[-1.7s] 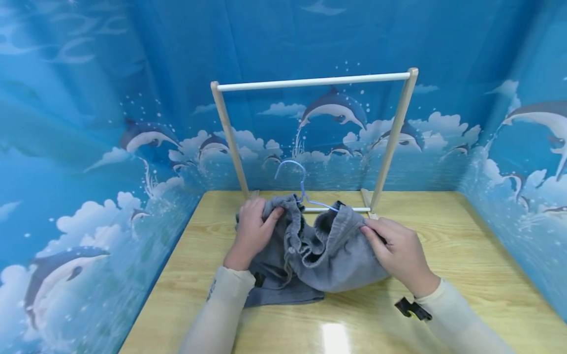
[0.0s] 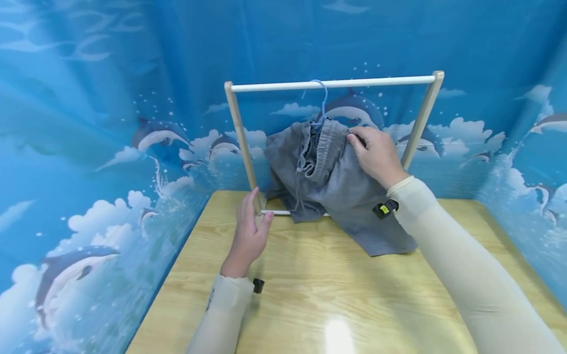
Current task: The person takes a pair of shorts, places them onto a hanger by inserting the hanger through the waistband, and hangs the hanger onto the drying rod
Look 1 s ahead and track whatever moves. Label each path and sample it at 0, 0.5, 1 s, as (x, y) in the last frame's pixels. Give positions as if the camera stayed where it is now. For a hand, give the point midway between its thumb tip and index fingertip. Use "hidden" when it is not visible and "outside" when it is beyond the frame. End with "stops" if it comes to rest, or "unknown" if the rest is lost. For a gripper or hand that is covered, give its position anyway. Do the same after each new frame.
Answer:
left hand: (264, 198) (286, 231) (274, 278)
right hand: (348, 133) (407, 219) (414, 283)

